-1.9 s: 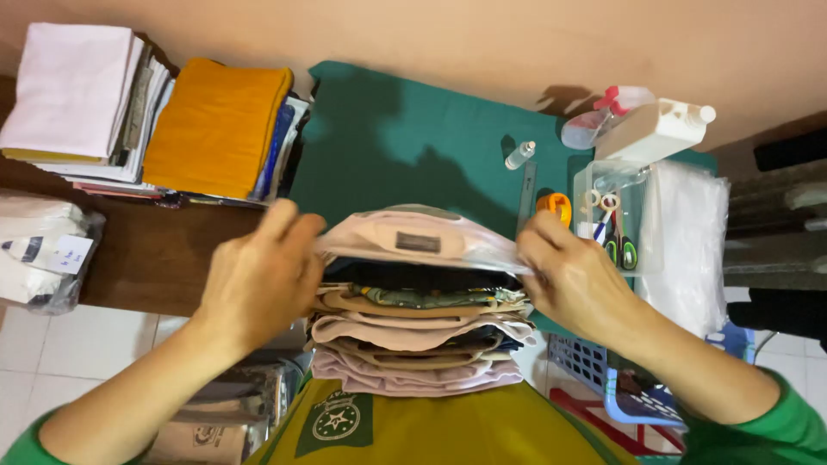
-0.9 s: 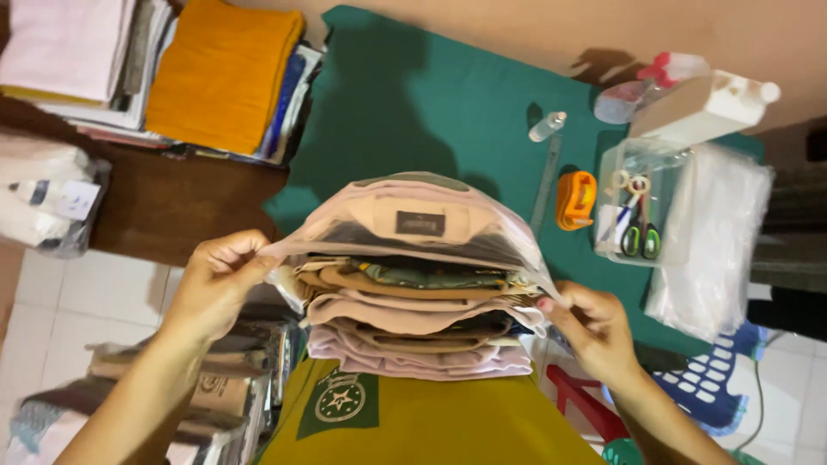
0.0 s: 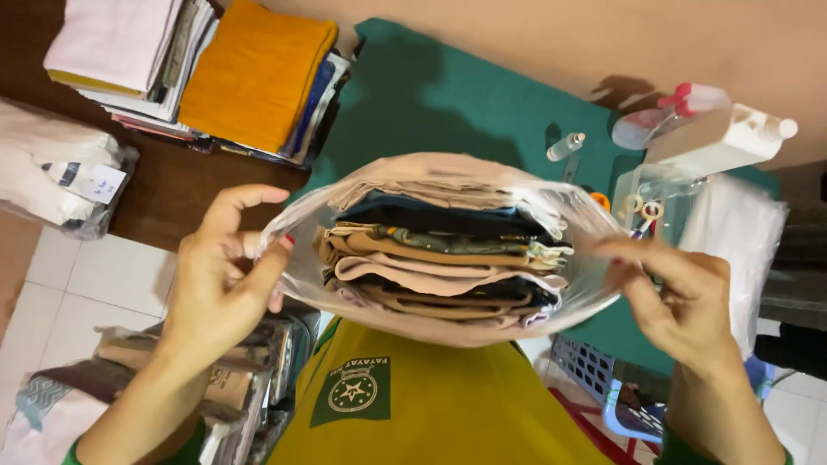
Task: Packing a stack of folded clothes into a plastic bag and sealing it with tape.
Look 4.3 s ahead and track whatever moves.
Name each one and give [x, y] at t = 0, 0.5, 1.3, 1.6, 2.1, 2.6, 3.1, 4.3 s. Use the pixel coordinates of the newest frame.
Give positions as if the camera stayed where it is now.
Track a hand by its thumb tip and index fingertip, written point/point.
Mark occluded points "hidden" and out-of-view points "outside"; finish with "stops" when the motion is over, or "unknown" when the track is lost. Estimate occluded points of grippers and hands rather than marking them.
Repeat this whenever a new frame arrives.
clear plastic bag of folded clothes: [437, 252] [448, 251] [458, 227] [453, 228] [441, 251] [443, 177] [485, 170] [451, 237]
left hand: [287, 243]/[279, 199] [305, 206]/[295, 253] [300, 136]/[290, 176] [166, 74]/[163, 119] [266, 181]/[292, 173] outside [509, 109]/[503, 71] [291, 261]/[312, 246]
right hand: [626, 267]/[607, 245] [593, 236]/[599, 277] [631, 221]/[627, 253] [790, 234]/[787, 249] [631, 297]/[594, 283] [528, 355]/[489, 324] [384, 262]/[377, 242] [625, 293]/[616, 258]

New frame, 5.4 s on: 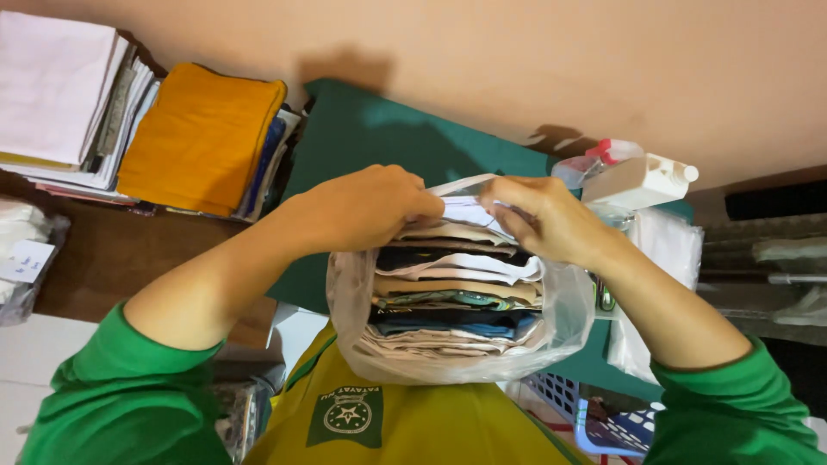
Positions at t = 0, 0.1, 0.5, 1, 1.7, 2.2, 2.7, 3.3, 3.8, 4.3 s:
clear plastic bag of folded clothes: [459, 287] [462, 288] [463, 287] [465, 286] [454, 296] [460, 288] [456, 281] [471, 271] [500, 261] [500, 261]
left hand: [405, 224]/[421, 227] [405, 221]/[417, 225] [431, 247]/[415, 225] [430, 224]/[423, 218] [409, 261]/[412, 251] [414, 247]/[403, 238] [438, 273]/[432, 255] [285, 313]/[273, 287] [362, 274]/[358, 246] [258, 172]/[305, 144]
right hand: [492, 211]/[488, 205] [502, 219]/[489, 218] [497, 233]/[486, 220] [499, 232]/[489, 221] [507, 317]/[513, 300] [499, 237]/[501, 233] [515, 276]/[485, 256] [597, 225]/[587, 203] [665, 302]/[599, 273] [691, 203]/[701, 199]

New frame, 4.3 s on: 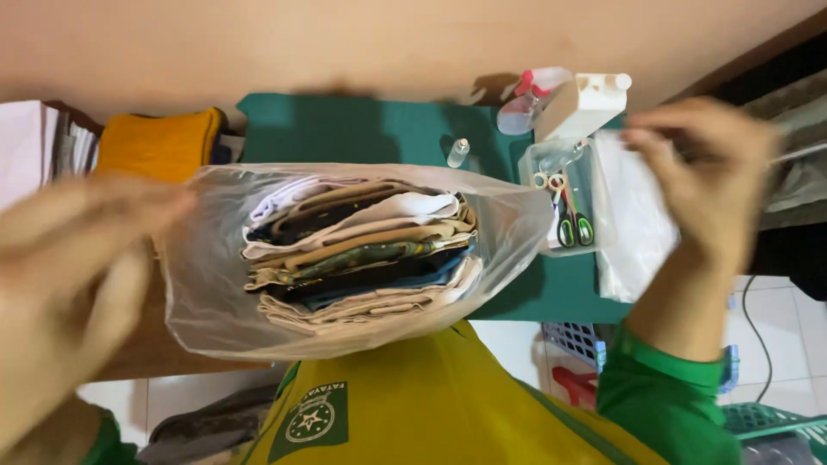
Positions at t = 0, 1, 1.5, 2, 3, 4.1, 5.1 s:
clear plastic bag of folded clothes: [359, 258] [359, 258] [248, 291] [282, 304] [314, 272] [288, 289] [288, 289]
clear perfume spray bottle: [566, 154] [580, 164] [593, 174] [393, 269] [428, 252] [512, 192] hidden
left hand: [132, 225]/[175, 184] [231, 401]/[188, 328] [197, 345]/[183, 338] [246, 349]/[223, 342] [255, 323]/[238, 315] [185, 390]/[127, 312] [51, 384]/[80, 338]

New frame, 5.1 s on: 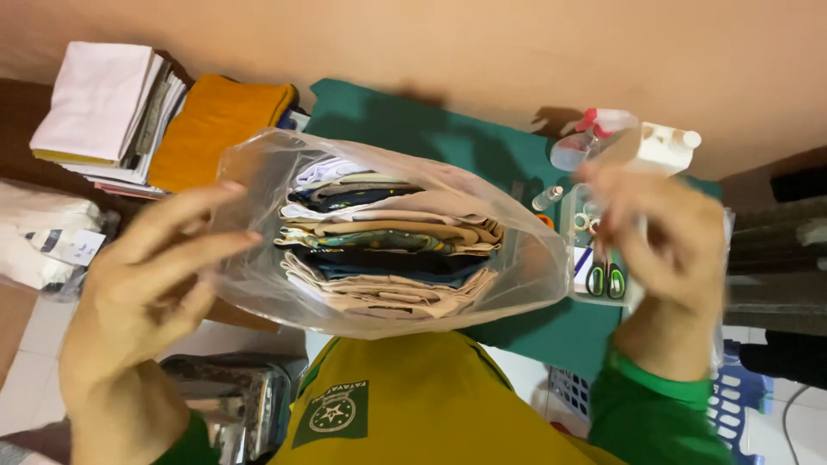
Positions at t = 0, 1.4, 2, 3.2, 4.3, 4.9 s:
clear plastic bag of folded clothes: [390, 239] [382, 175] [360, 179] [361, 230] [371, 214] [355, 226]
left hand: [209, 274]/[247, 238] [313, 60]/[326, 54] [295, 138]/[296, 142] [351, 231]/[344, 196] [248, 194]/[243, 189] [241, 207]/[245, 209]
right hand: [613, 213]/[593, 193] [483, 235]/[488, 233] [439, 253]/[443, 241] [371, 232]/[391, 195] [451, 221]/[451, 197] [429, 165]/[425, 157]

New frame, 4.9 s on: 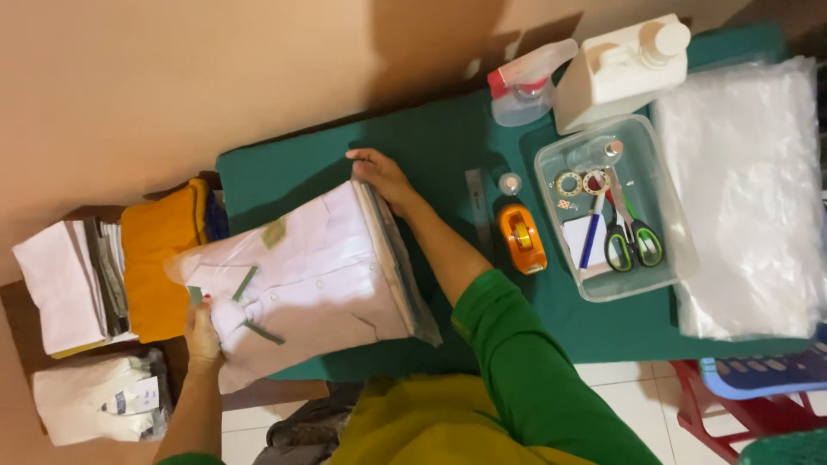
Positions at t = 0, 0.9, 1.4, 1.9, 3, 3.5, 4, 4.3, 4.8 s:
clear plastic bag of folded clothes: [304, 282] [303, 284] [288, 269] [282, 264] [280, 252] [274, 242] [324, 223] [335, 228] [346, 228]
left hand: [205, 300]/[213, 294] [199, 305]/[206, 299] [192, 288]/[201, 286] [184, 285]/[190, 277] [252, 324]/[302, 310] [322, 319]/[350, 304] [397, 337]/[410, 328] [395, 327]/[400, 321] [399, 320]/[398, 313]
right hand: [353, 168]/[350, 153] [387, 88]/[378, 116] [385, 332]/[405, 283] [461, 316]/[462, 311] [325, 230]/[348, 189] [340, 287]/[328, 225] [392, 338]/[388, 319] [396, 320]/[396, 316] [399, 328]/[395, 319]

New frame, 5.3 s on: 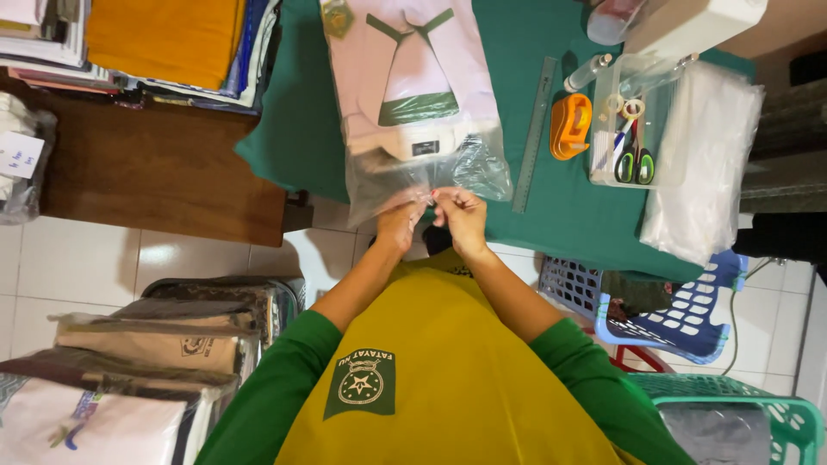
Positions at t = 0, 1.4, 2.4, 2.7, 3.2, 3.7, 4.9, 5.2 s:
clear plastic bag of folded clothes: [416, 90] [410, 85] [410, 82] [410, 73] [406, 69] [409, 75] stops
left hand: [422, 201]/[422, 189] [332, 227]/[329, 228] [417, 194]/[416, 193] [412, 185]/[411, 183] stops
right hand: [437, 195]/[435, 193] [437, 198]/[439, 199] [468, 185]/[470, 182] [483, 172]/[481, 167] [495, 169]/[491, 166] [489, 185]/[487, 176] [458, 170]/[457, 165] [469, 173]/[464, 174]

